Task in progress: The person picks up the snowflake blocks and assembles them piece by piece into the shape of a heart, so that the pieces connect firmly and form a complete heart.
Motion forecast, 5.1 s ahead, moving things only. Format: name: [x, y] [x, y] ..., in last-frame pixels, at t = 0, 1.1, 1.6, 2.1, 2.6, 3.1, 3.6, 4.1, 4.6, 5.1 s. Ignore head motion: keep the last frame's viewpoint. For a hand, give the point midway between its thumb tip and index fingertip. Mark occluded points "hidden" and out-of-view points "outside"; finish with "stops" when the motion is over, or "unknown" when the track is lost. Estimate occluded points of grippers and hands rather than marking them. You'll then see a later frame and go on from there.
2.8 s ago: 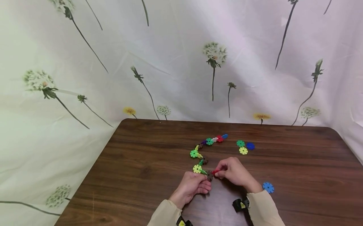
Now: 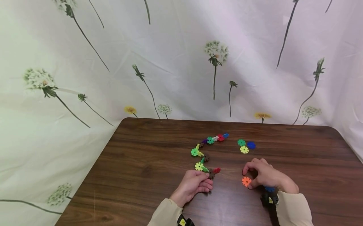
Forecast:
orange snowflake block: [247, 181] [239, 166] [225, 166] [222, 168] stops
right hand: [238, 182] [232, 164] [220, 163] [217, 165] [216, 166] [214, 166] [214, 165] [232, 154] [237, 150] [237, 156]

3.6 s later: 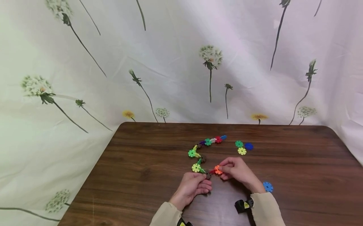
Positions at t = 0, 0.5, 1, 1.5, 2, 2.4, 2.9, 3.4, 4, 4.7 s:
yellow snowflake block: [242, 151] [242, 151] [242, 151] [241, 157] [235, 164] [225, 166] [224, 166] [223, 168] stops
right hand: [212, 167] [230, 156] [235, 152] [235, 157] [229, 163] [219, 165] [218, 165] [216, 167] [216, 173] [214, 173]

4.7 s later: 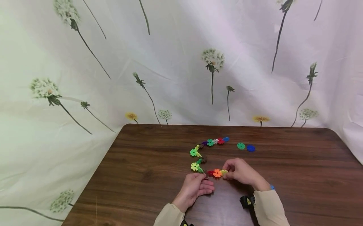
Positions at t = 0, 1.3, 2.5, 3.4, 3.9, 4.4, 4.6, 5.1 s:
green snowflake block: [241, 146] [241, 147] [235, 160] [231, 170] [229, 170] stops
right hand: [216, 174] [233, 148] [228, 159] [225, 167] [223, 167] [223, 169] stops

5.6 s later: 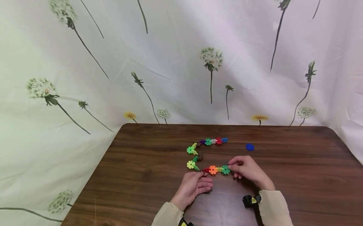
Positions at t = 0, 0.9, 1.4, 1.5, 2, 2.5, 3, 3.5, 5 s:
dark blue snowflake block: [250, 147] [249, 147] [249, 147] [249, 147] [250, 150] [242, 161] [235, 169] [233, 169] [231, 169]
left hand: [198, 173] [198, 173] [198, 174] [198, 174] [197, 176] [196, 176] [215, 170] stops
right hand: [221, 166] [242, 147] [244, 147] [244, 148] [245, 151] [236, 161] [230, 169] [228, 170] [224, 170]

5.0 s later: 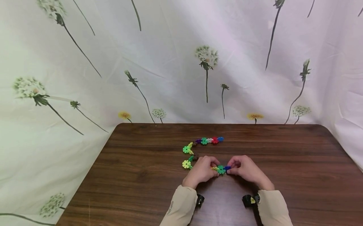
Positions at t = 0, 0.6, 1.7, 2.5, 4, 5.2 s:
light blue snowflake block: [263, 186] [263, 186] [263, 183] [261, 171] [235, 168] [234, 168]
right hand: [220, 170] [248, 161] [256, 184] [254, 169] [229, 166] [228, 166]

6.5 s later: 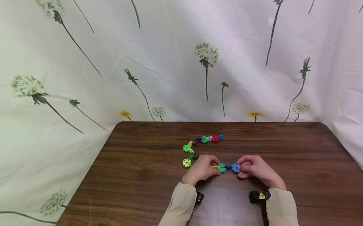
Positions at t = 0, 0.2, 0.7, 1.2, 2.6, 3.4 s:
right hand: [230, 165] [231, 165] [231, 165] [228, 165] [223, 150] [204, 139]

